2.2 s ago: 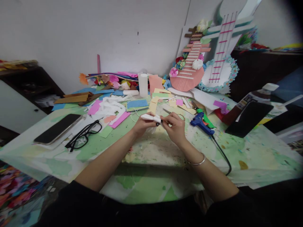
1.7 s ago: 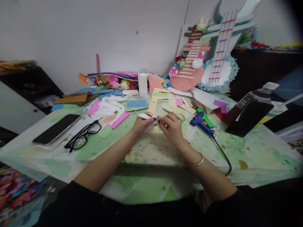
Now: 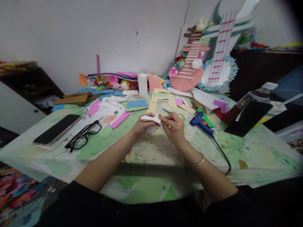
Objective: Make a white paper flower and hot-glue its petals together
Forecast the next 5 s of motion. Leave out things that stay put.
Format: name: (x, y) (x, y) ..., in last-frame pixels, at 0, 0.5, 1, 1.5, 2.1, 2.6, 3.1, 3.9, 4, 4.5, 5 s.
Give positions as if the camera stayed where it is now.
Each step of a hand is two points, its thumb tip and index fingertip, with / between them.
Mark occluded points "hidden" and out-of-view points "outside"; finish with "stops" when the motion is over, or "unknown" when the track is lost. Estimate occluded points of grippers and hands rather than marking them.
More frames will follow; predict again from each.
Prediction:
thin wooden skewer: hidden hidden (173, 116) (173, 116) (172, 121) (171, 122) (166, 118) (168, 123) (168, 123) (168, 117) (166, 119)
left hand: (158, 125)/(157, 121) (158, 123)/(157, 120) (156, 121)/(155, 118) (159, 123)/(155, 119) (160, 124)/(158, 120) (157, 120)/(155, 115) (155, 114)/(154, 116) (160, 119)/(157, 118) (160, 119)/(157, 118) (158, 122)/(156, 120) (156, 118)/(155, 116)
right hand: (163, 120)/(157, 116) (165, 119)/(157, 114) (173, 116)/(171, 106) (169, 114)/(167, 115) (165, 117)/(166, 124) (166, 119)/(165, 113) (167, 118)/(164, 120) (168, 119)/(158, 113) (168, 118)/(159, 113) (170, 117)/(161, 111) (167, 120)/(155, 117)

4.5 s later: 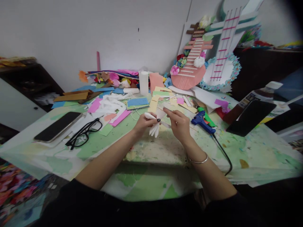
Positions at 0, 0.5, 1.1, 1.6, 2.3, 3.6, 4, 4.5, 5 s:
white paper flower: (154, 124) (155, 122) (157, 95) (154, 102) (156, 98) (154, 102) (155, 101) stops
thin wooden skewer: (169, 115) (168, 118) (168, 85) (165, 93) (167, 91) (169, 91) stops
left hand: (160, 120)/(158, 119) (158, 117)/(157, 114) (154, 85)/(155, 81) (155, 97)/(158, 92) (156, 92)/(152, 84) (158, 90)/(157, 88) stops
right hand: (172, 115)/(163, 109) (169, 118)/(157, 115) (167, 86)/(154, 85) (163, 94)/(154, 95) (163, 90)/(156, 89) (163, 90)/(155, 90) (162, 90)/(154, 90) (163, 90)/(156, 90) (162, 91)/(156, 92)

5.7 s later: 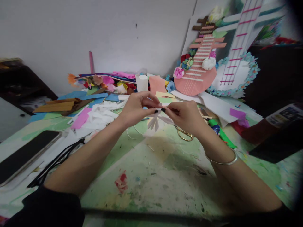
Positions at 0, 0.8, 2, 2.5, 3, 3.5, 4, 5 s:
left hand: (161, 112)/(159, 104) (161, 112)/(160, 101) (161, 116)/(162, 116) (161, 116)/(162, 116) (159, 115)/(160, 116) (159, 111)/(159, 116) (159, 111)/(158, 114) (156, 114)/(156, 117)
right hand: (165, 109)/(172, 119) (164, 107)/(172, 118) (165, 108)/(168, 115) (164, 110)/(168, 115) (161, 113)/(167, 116) (160, 112)/(169, 117) (161, 111)/(165, 116) (160, 111)/(159, 115)

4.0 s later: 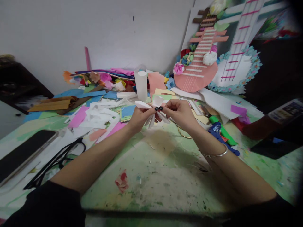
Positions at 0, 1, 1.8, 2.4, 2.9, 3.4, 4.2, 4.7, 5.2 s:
white paper flower: (155, 112) (155, 113) (154, 113) (154, 114) (154, 114) (153, 114) (151, 113) (147, 107) (162, 140)
thin wooden skewer: hidden hidden hidden hidden hidden hidden (175, 114) (185, 108) (183, 126)
left hand: (159, 108)/(158, 112) (156, 111)/(156, 114) (158, 111)/(157, 115) (157, 111)/(156, 115) (156, 111)/(156, 115) (153, 112)/(153, 115) (154, 111)/(156, 111) (150, 106)/(150, 105) (163, 142)/(165, 141)
right hand: (161, 108)/(166, 114) (160, 108)/(159, 112) (162, 107)/(160, 113) (162, 107)/(162, 116) (162, 108)/(162, 117) (160, 109)/(162, 118) (163, 108)/(159, 115) (179, 107)/(177, 113) (167, 127)/(167, 126)

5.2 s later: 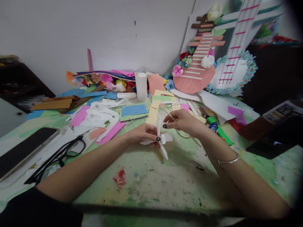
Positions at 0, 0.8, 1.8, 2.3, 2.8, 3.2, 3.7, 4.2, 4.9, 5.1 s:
white paper flower: (160, 139) (158, 144) (159, 146) (157, 145) (157, 144) (157, 143) (155, 145) stops
thin wooden skewer: (180, 125) (175, 137) (174, 138) (173, 138) (174, 136) (172, 137) (172, 133) stops
left hand: (160, 140)/(162, 139) (161, 139)/(156, 137) (161, 141)/(157, 139) (159, 140)/(153, 139) (159, 134)/(155, 135) (159, 133)/(154, 133) (158, 135)/(158, 133) (159, 137)/(160, 134) (157, 131)/(157, 137) (157, 132)/(155, 139)
right hand: (164, 126)/(165, 125) (159, 136)/(162, 132) (161, 138)/(163, 135) (161, 136)/(164, 134) (160, 134)/(161, 130) (158, 139)/(162, 136) (167, 129)/(158, 127) (167, 132)/(157, 128) (163, 133)/(154, 131) (163, 133)/(154, 131)

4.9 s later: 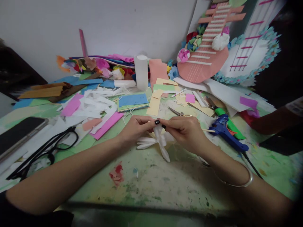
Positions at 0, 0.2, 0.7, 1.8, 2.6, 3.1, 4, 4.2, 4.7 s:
white paper flower: (157, 139) (158, 139) (161, 136) (165, 136) (163, 134) (164, 133) (165, 129) stops
thin wooden skewer: (180, 126) (181, 125) (179, 125) (188, 122) (192, 123) (189, 123) stops
left hand: (160, 123)/(159, 129) (160, 124)/(157, 131) (161, 124)/(164, 123) (162, 126)/(166, 123) (163, 126)/(166, 120) (162, 125)/(164, 120) (164, 133)/(165, 125) (164, 133)/(164, 128) (163, 131)/(155, 116)
right hand: (166, 125)/(156, 122) (166, 125)/(156, 122) (170, 123)/(164, 125) (171, 125)/(168, 124) (170, 123)/(168, 125) (170, 124)/(166, 124) (172, 122)/(168, 123) (172, 122)/(168, 124) (170, 123)/(170, 125)

